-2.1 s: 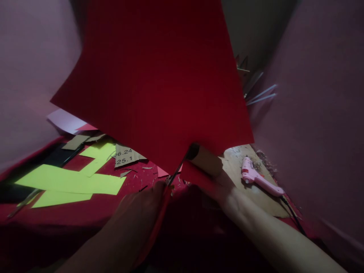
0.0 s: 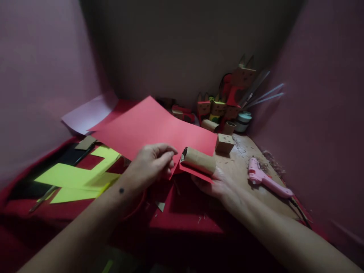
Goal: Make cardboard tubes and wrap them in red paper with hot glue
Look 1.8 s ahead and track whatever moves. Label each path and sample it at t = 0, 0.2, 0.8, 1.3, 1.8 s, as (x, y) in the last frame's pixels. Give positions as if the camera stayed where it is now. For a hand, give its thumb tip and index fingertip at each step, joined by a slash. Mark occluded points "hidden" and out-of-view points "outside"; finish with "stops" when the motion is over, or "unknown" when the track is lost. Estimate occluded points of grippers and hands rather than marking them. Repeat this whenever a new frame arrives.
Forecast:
red paper sheet: hidden (168, 149) (160, 151) (176, 145) (181, 144)
brown cardboard tube: hidden (199, 163) (195, 165) (189, 168) (191, 170)
left hand: (177, 150)/(179, 152) (174, 171)/(184, 164) (181, 168)/(180, 174) (178, 176)/(185, 178) (177, 180)/(183, 179)

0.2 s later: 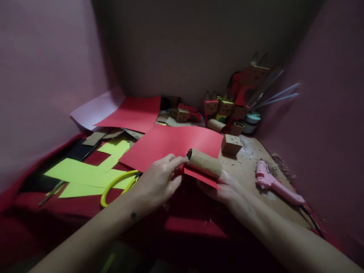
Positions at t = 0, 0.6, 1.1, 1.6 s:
red paper sheet: (173, 148) (165, 149) (182, 144) (188, 143)
brown cardboard tube: (205, 163) (201, 165) (196, 169) (197, 170)
left hand: (180, 170)/(190, 164) (186, 168)/(186, 174) (184, 176)/(190, 179) (182, 180)/(189, 179)
right hand: (207, 151)/(199, 149) (198, 160)/(190, 158) (200, 166)/(194, 151) (204, 164)/(199, 152)

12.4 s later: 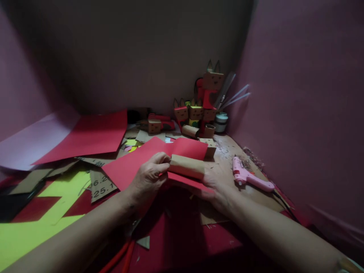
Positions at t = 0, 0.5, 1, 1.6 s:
left hand: (173, 172)/(177, 177) (180, 174)/(183, 173) (180, 178)/(183, 175) (177, 179)/(181, 177)

